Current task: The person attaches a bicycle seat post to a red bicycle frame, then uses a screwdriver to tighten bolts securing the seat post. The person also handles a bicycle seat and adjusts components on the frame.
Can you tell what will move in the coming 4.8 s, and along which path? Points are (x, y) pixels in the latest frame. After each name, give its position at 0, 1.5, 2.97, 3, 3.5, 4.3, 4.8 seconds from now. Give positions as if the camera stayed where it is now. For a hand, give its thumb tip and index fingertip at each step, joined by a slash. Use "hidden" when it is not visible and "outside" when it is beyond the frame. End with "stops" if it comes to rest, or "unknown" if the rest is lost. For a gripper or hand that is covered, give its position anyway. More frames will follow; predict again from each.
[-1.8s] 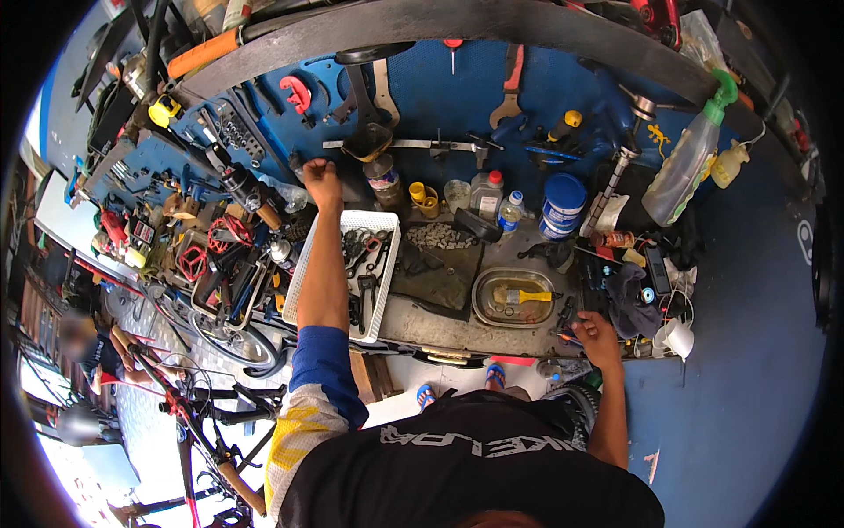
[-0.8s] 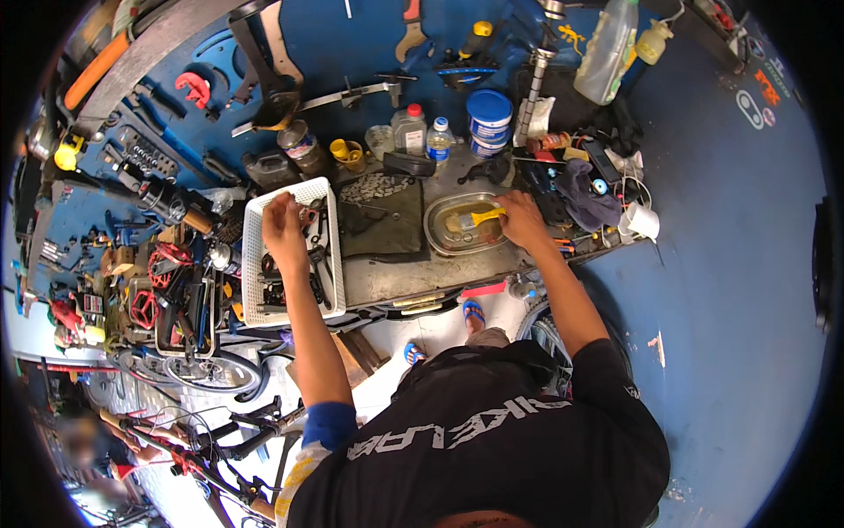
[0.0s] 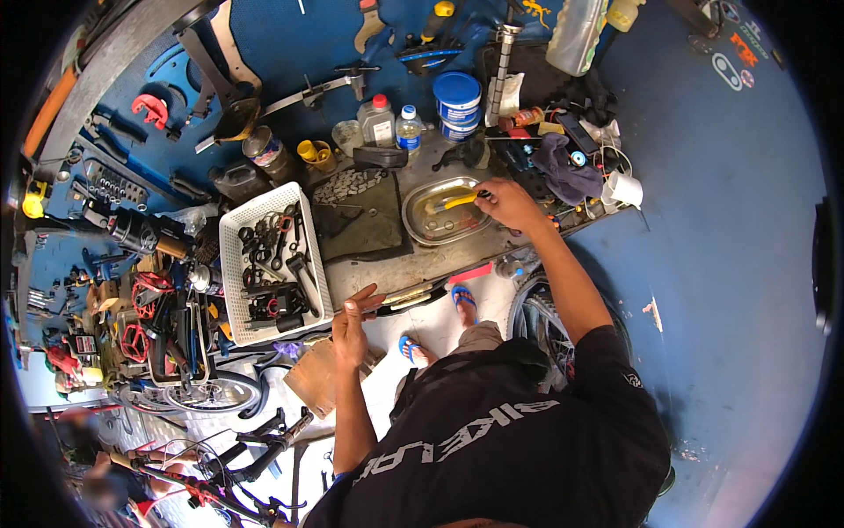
yellow-handled brush: (454, 202) (468, 181) (470, 193) (471, 195) (469, 238) stops
red and black bicycle frame with saddle and handlebar: (208, 504) (208, 504) (208, 504) (208, 504) (208, 504) outside outside
left hand: (351, 300)/(375, 290) (453, 349)/(451, 342) (397, 519)/(391, 518) outside outside outside outside
right hand: (478, 202)/(476, 189) (460, 184)/(465, 184) (488, 179)/(466, 164) (490, 178)/(468, 161) (319, 517)/(269, 493) (232, 478)/(200, 467) (223, 480)/(198, 476)

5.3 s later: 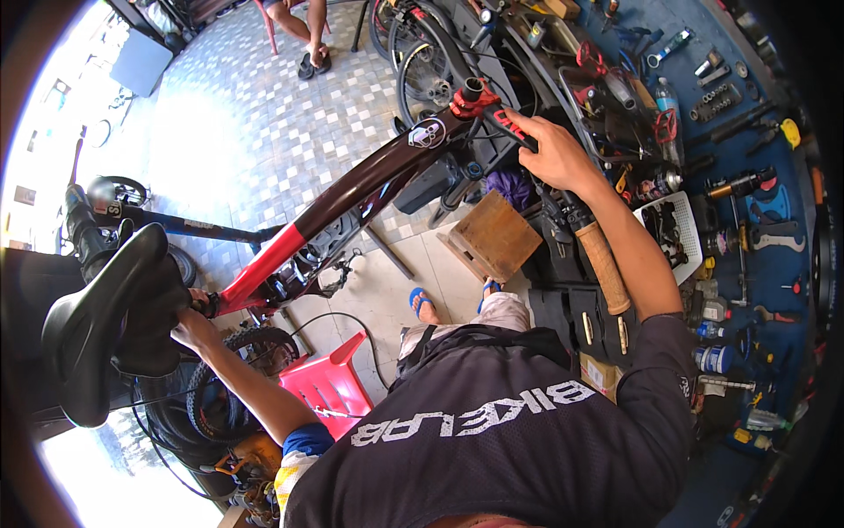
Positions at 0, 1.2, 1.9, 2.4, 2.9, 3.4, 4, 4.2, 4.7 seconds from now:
red and black bicycle frame with saddle and handlebar: (316, 215) (336, 202) (378, 251) (388, 302) (412, 341) (470, 341) (464, 343) (474, 368) (480, 368)
blue bicycle repair stand: (195, 227) (254, 258) (273, 304) (258, 330) (280, 344) (270, 349) (256, 356) (252, 358) (278, 355)
red plastic chair: (326, 387) (326, 387) (326, 387) (326, 387) (326, 387) (326, 387) (326, 387) (326, 387) (333, 427)
left hand: (177, 293)/(190, 299) (229, 282)/(235, 285) (280, 351)/(286, 354) (281, 391)/(290, 392) (293, 402)/(301, 406) (353, 411)/(358, 414) (360, 416)/(353, 411) (361, 430)/(321, 418) (327, 487)/(322, 498)
right hand: (527, 150)/(509, 108) (519, 89)/(499, 63) (542, 114)/(523, 87) (558, 169)/(540, 132) (605, 234)/(596, 195) (638, 236)/(632, 205) (631, 229)/(629, 195) (633, 280)/(647, 256) (504, 406)/(499, 383)

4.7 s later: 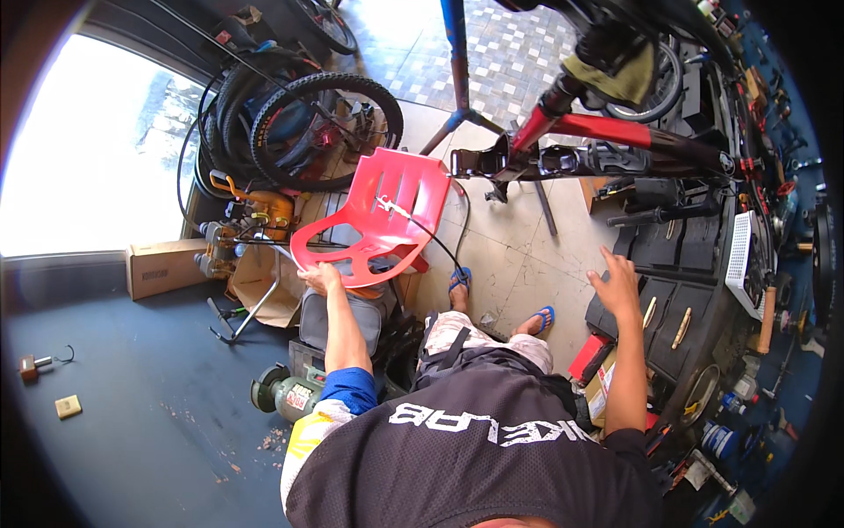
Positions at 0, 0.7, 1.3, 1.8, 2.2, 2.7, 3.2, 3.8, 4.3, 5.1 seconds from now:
yellow-handled brush: (694, 411) (694, 411) (685, 404) (697, 414) (686, 425) (687, 432) (689, 443) (698, 435) (701, 428) (705, 421)
red plastic chair: (376, 222) (386, 214) (398, 214) stops
black bicycle rear swingarm: (494, 178) (494, 178) (494, 178) (494, 178) (494, 178) (494, 178) (494, 178) (492, 239) (505, 240) (483, 241)
left hand: (317, 260)/(298, 270) (329, 252)/(297, 242) (644, 326)/(653, 313) (619, 308)/(622, 299) (601, 299)/(602, 291) (499, 226)/(481, 218) (498, 191)/(482, 184) (512, 240)/(510, 240) (533, 244)/(535, 247) (513, 248)/(505, 253)
right hand: (593, 274)/(605, 246) (659, 360)/(669, 352) (686, 419)/(694, 406) (699, 411)/(704, 410) (691, 415)/(692, 417) (691, 426)/(692, 424) (693, 435)/(693, 435) (701, 423)/(701, 425) (701, 419)/(703, 419) (708, 412)/(710, 411)

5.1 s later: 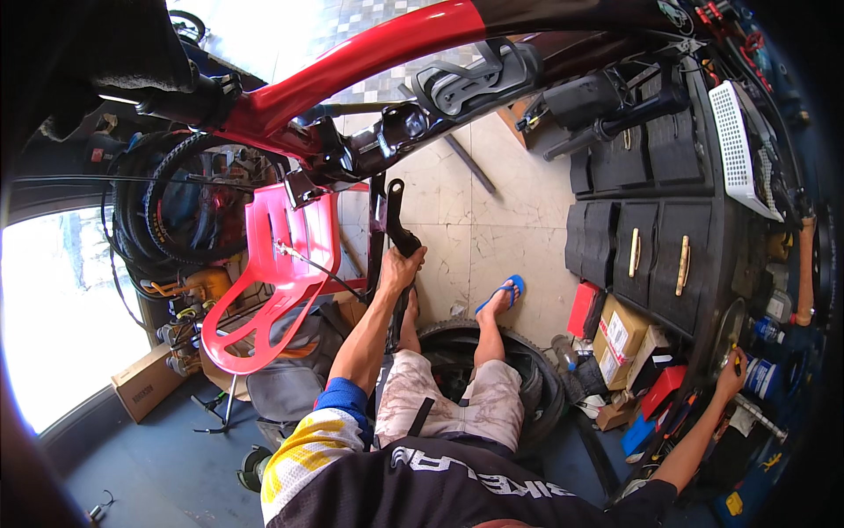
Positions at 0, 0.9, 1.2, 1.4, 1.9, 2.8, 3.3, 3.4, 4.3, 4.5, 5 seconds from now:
yellow-handled brush: (736, 360) (748, 366) (737, 363) (738, 385) (487, 246) (429, 205) (425, 203) (423, 203) (419, 181) (416, 179) (410, 181)
black bicycle rear swingarm: (398, 244) (395, 247) (380, 243) (392, 238) stops
left hand: (424, 247)/(419, 256) (411, 244)/(406, 257) (403, 247)/(398, 254) (415, 248)/(409, 257) stops
right hand: (737, 351)/(740, 348) (750, 362)/(748, 361) (737, 361)/(741, 360) (739, 374)/(740, 374) (481, 241)/(476, 235) (422, 202)/(425, 201) (418, 197)/(421, 200) (418, 196)/(421, 201) (413, 174)/(410, 183) (404, 175)/(406, 177) (397, 176)/(403, 178)

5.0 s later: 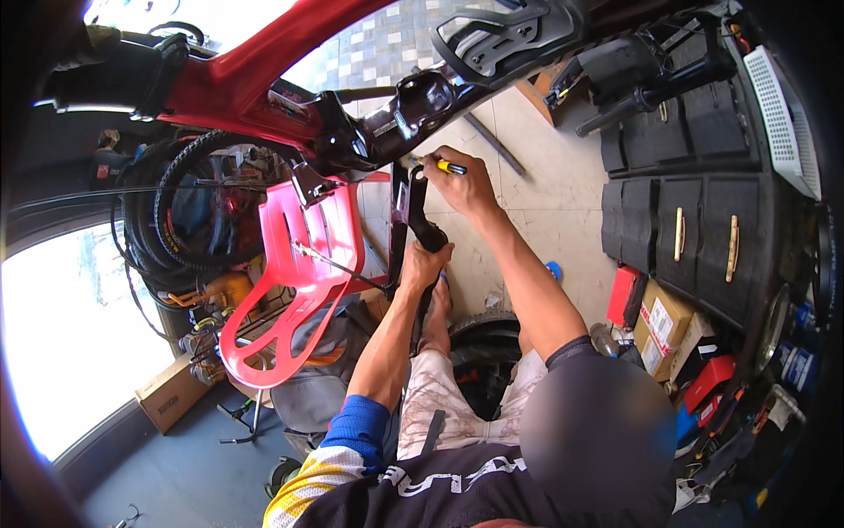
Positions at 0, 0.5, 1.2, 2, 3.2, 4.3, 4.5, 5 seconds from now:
yellow-handled brush: (439, 165) (439, 160) (442, 158) (440, 161) (769, 364) (784, 401) (772, 394) (624, 248)
left hand: (452, 246)/(445, 254) (454, 248)/(446, 255) (457, 245)/(450, 256) (457, 248)/(450, 257) (440, 239)/(435, 247) (434, 245)/(428, 257) (448, 247)/(441, 260) (450, 251)/(441, 263)
right hand: (424, 160)/(430, 162) (431, 157)/(436, 160) (427, 157)/(430, 161) (428, 162)/(429, 163) (770, 356)/(770, 360) (790, 384)/(789, 385) (778, 381)/(775, 385) (635, 245)/(627, 242)

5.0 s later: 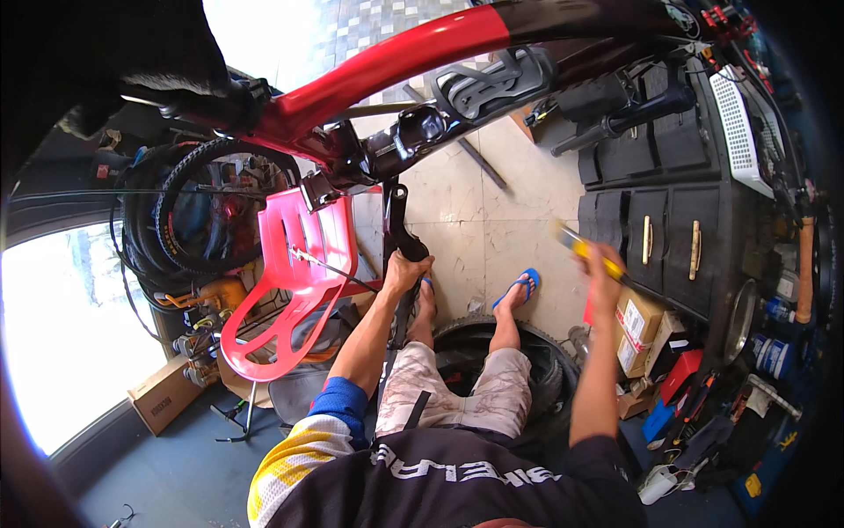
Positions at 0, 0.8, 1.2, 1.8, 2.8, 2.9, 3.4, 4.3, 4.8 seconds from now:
yellow-handled brush: (589, 252) (422, 180) (426, 177) (428, 175) (431, 187) (434, 191) (743, 381) hidden hidden
black bicycle rear swingarm: (405, 246) (402, 246) (405, 245) (405, 245) (405, 251) (407, 250) (414, 250) (421, 226) (437, 227)
left hand: (432, 257)/(424, 268) (427, 257)/(419, 262) (429, 257)/(420, 264) (429, 257)/(422, 265) (429, 260)/(420, 270) (435, 259)/(426, 270) (436, 251)/(430, 256) (455, 245)/(445, 248) (466, 244)/(461, 245)
right hand: (599, 249)/(592, 246) (413, 175)/(414, 178) (415, 179)/(415, 179) (415, 179)/(414, 174) (415, 180)/(412, 185) (431, 185)/(431, 187) (738, 373)/(748, 374) (343, 314)/(325, 298) (308, 257)/(308, 236)

